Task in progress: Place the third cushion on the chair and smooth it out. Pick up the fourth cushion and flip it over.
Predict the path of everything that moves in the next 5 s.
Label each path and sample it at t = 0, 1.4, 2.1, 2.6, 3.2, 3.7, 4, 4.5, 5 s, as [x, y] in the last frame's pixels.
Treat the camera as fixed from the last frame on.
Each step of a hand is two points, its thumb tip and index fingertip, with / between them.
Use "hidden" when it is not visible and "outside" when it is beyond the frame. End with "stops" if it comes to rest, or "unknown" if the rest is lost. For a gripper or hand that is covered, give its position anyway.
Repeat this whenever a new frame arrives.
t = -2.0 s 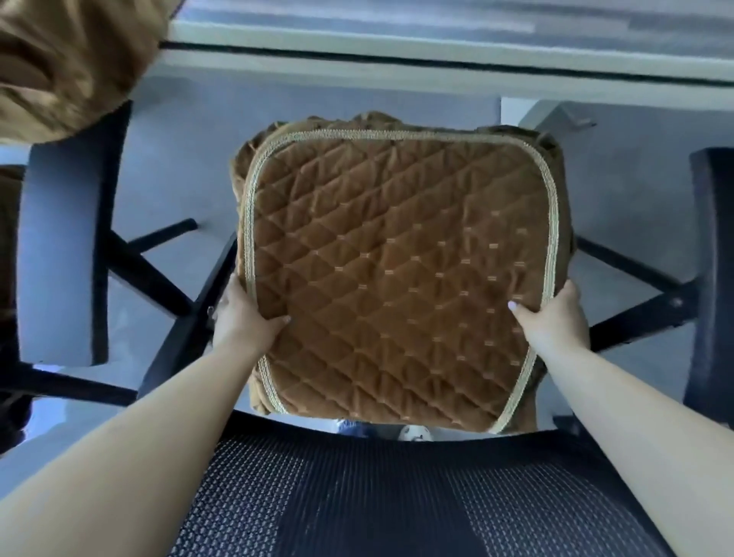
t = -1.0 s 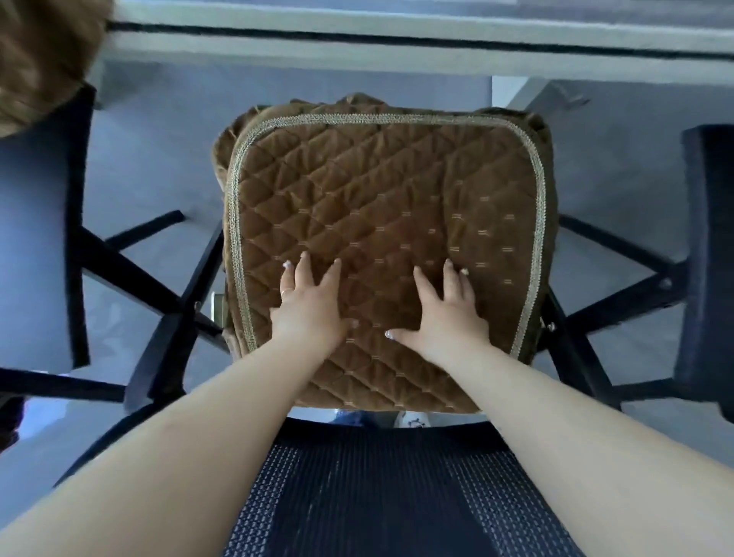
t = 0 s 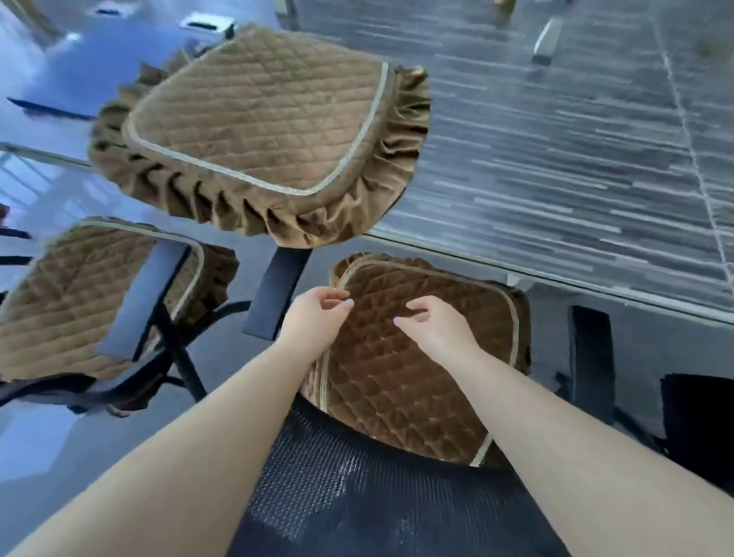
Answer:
brown quilted cushion: [266, 121] [265, 124] [269, 159] [338, 242] [646, 509] outside outside outside outside
left hand: [352, 297]/[351, 293] [141, 87]/[135, 79] [146, 98]/[131, 107] [172, 165]/[162, 165] [439, 395]/[388, 347] [694, 360]/[600, 340] outside/[704, 304] outside outside
right hand: [395, 315]/[405, 304] [310, 134]/[356, 130] [345, 149]/[368, 166] [470, 271]/[508, 293] outside outside outside outside outside

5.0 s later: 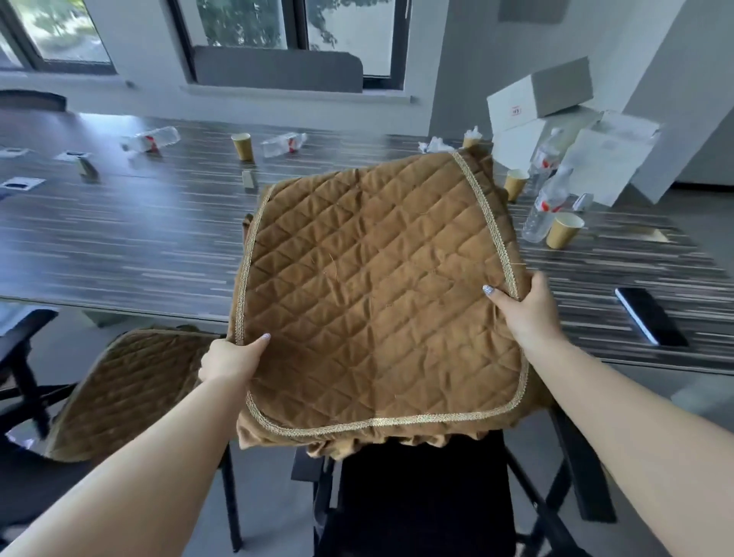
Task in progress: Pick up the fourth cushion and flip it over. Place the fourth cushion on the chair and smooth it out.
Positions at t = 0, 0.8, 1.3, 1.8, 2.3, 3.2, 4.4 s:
brown quilted cushion: [376, 299] [424, 305] [422, 313] [444, 394] [473, 544] [432, 448] [431, 454]
left hand: [272, 332]/[244, 354] [413, 241]/[387, 213] [334, 207]/[322, 229] [316, 347]/[303, 362] [353, 487]/[332, 508] [368, 455]/[347, 457] [412, 442]/[407, 400]
right hand: [485, 285]/[510, 285] [435, 234]/[428, 210] [506, 316]/[565, 306] [546, 366]/[579, 363] [556, 504]/[579, 510] [498, 455]/[522, 447] [431, 437]/[436, 405]

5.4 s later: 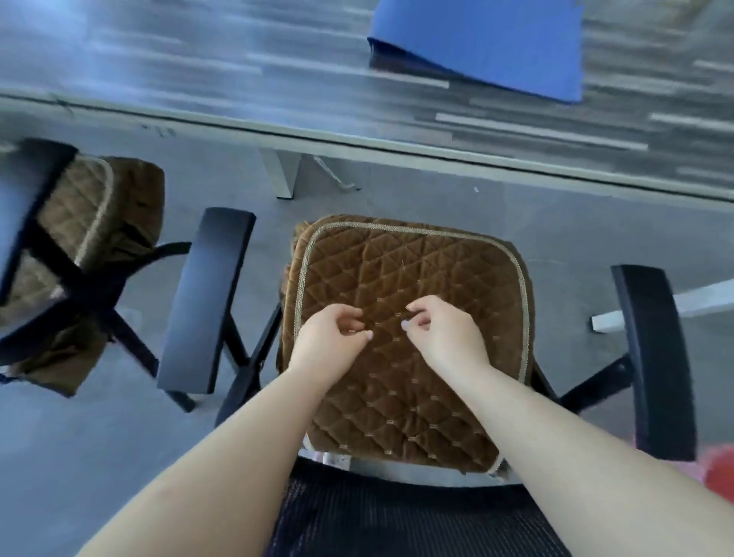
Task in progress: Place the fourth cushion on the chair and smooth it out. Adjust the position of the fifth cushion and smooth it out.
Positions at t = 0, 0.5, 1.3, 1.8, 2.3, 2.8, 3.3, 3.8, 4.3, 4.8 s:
brown quilted cushion: [63, 235] [63, 235] [63, 235] [63, 235] [110, 288] [90, 283] [51, 267] outside stops
left hand: [371, 329]/[362, 310] outside unknown
right hand: [402, 317]/[407, 302] outside outside outside [45, 248]/[81, 236] [66, 256]/[84, 244] [45, 241]/[69, 225] outside outside outside

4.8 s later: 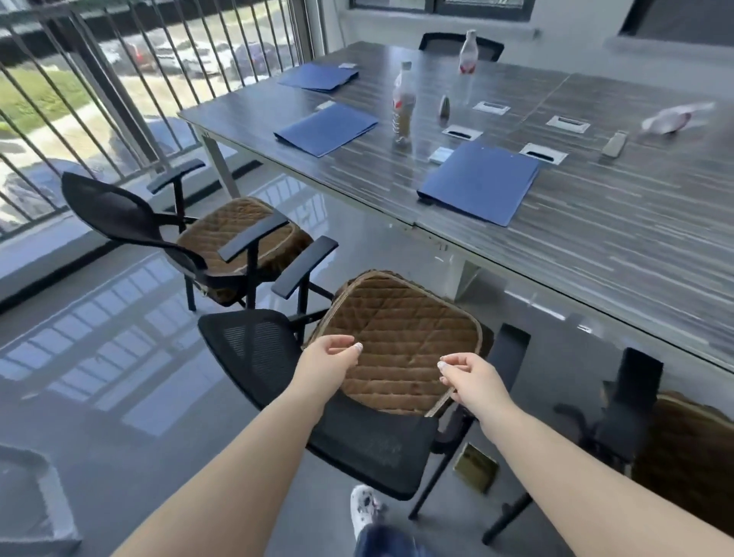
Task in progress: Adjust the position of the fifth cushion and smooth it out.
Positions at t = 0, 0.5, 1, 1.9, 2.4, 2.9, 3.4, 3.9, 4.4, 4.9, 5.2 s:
brown quilted cushion: [399, 342] [399, 342] [399, 342] [394, 359] [401, 362] [422, 319] stops
left hand: [360, 342]/[356, 338] [355, 284]/[354, 285] [362, 308]/[357, 304] [360, 319]/[356, 303] [357, 320]/[355, 310] [297, 240]/[299, 239] [109, 176]/[114, 175] [80, 153]/[86, 152] [142, 143]/[145, 141] [204, 180]/[207, 181] [220, 210]/[225, 201]
right hand: [440, 361]/[439, 361] [437, 327]/[438, 327] [442, 351]/[449, 354] [447, 381]/[464, 377] [444, 352]/[455, 348] [336, 238]/[336, 235] [165, 186]/[168, 185] [140, 179]/[141, 177] [188, 170]/[191, 170] [233, 206]/[237, 207] [256, 232]/[269, 233]

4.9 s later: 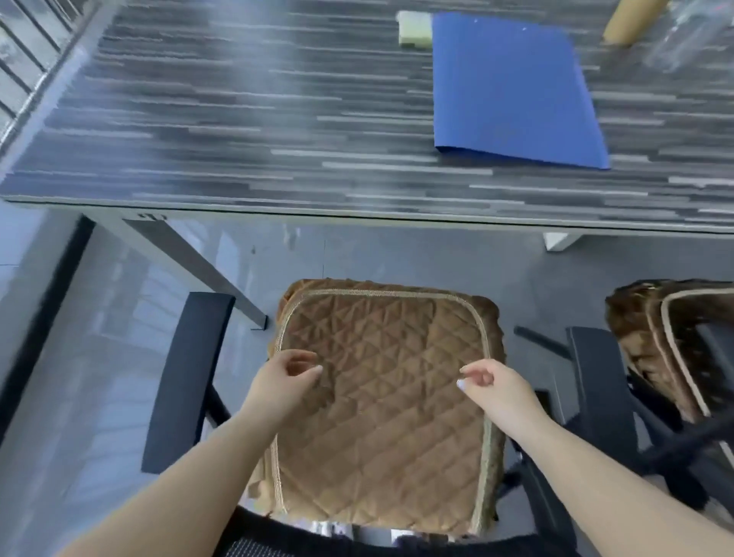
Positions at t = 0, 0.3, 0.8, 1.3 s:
left hand: [320, 362]/[316, 355] [319, 370]/[290, 340] [320, 370]/[287, 328] [323, 374]/[288, 336]
right hand: [458, 380]/[458, 374] [453, 373]/[462, 355] [449, 382]/[485, 344] [453, 378]/[487, 343]

